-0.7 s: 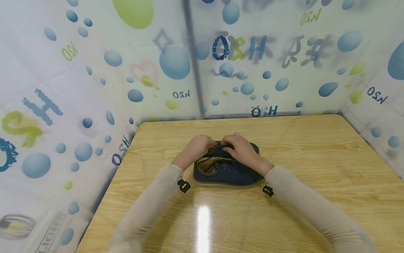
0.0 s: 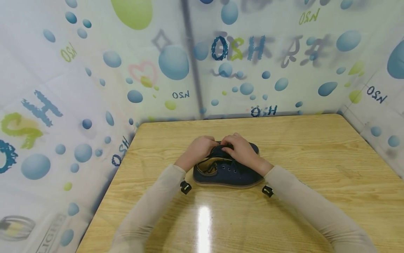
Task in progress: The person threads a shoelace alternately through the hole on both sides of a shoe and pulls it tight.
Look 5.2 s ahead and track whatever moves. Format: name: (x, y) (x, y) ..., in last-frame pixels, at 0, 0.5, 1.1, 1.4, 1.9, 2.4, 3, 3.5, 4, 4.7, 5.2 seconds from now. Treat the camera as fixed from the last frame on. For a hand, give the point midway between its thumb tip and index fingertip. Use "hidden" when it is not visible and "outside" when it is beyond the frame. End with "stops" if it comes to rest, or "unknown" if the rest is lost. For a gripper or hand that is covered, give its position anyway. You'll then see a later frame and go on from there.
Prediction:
black shoelace: (218, 144) (219, 141) (199, 138) (175, 131) (167, 131) (192, 126) (207, 140) (191, 135) (190, 134) (193, 136) (194, 135)
left hand: (214, 146) (218, 144) (185, 109) (128, 92) (141, 90) (182, 95) (211, 139) (207, 150) (210, 144) stops

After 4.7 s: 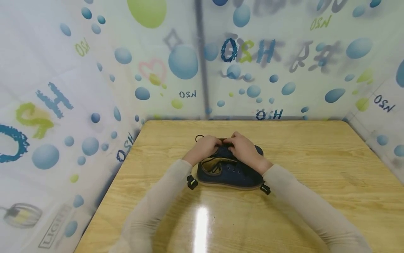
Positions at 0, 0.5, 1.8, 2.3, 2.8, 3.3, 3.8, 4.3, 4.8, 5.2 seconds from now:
black shoelace: (198, 136) (199, 135) (215, 130) (217, 137) (199, 132) stops
left hand: (217, 147) (216, 145) (203, 105) (217, 139) (217, 146) (218, 148) (219, 150) stops

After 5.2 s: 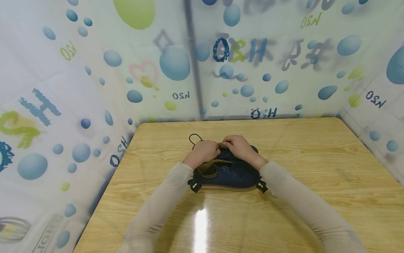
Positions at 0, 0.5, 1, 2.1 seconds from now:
black shoelace: (193, 134) (193, 134) (194, 137) (207, 127)
left hand: (213, 153) (215, 145) (218, 145) (188, 100)

